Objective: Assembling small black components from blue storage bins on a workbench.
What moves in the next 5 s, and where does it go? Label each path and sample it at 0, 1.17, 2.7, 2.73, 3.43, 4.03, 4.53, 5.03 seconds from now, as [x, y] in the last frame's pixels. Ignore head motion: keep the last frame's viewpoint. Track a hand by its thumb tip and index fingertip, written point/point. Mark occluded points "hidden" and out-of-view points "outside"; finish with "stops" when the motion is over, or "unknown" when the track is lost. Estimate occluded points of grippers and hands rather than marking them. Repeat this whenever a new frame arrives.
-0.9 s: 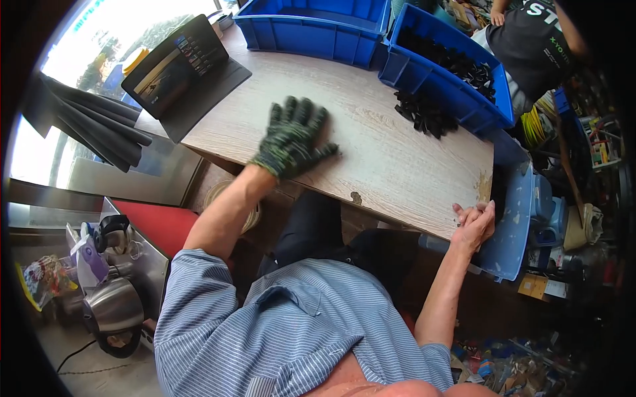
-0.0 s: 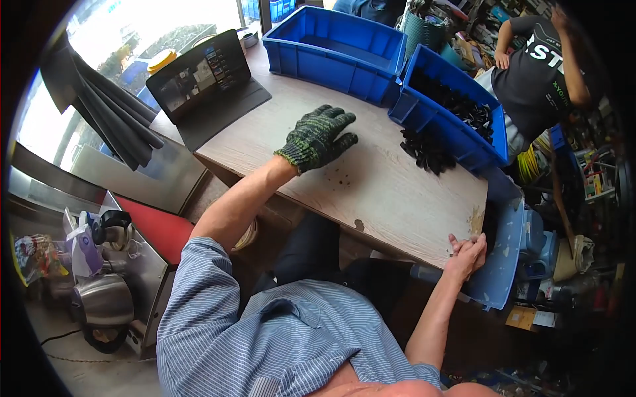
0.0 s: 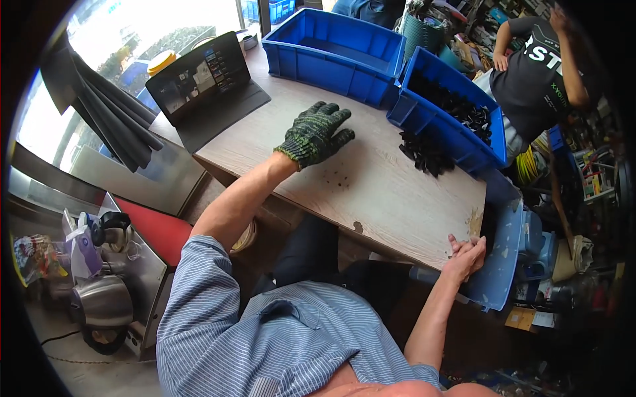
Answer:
left hand: [350, 134]/[347, 113] [350, 130]/[349, 122] [351, 131]/[350, 122] [351, 130]/[351, 121] [347, 113]/[342, 115] [347, 120]/[348, 109] [343, 120]/[344, 113] [337, 121]/[340, 113]
right hand: [483, 235]/[471, 237] [475, 233]/[464, 235] [474, 233]/[465, 234] [475, 234]/[465, 235] [475, 234]/[465, 234] [471, 231]/[461, 236] [467, 227]/[459, 233] [467, 226]/[454, 231]

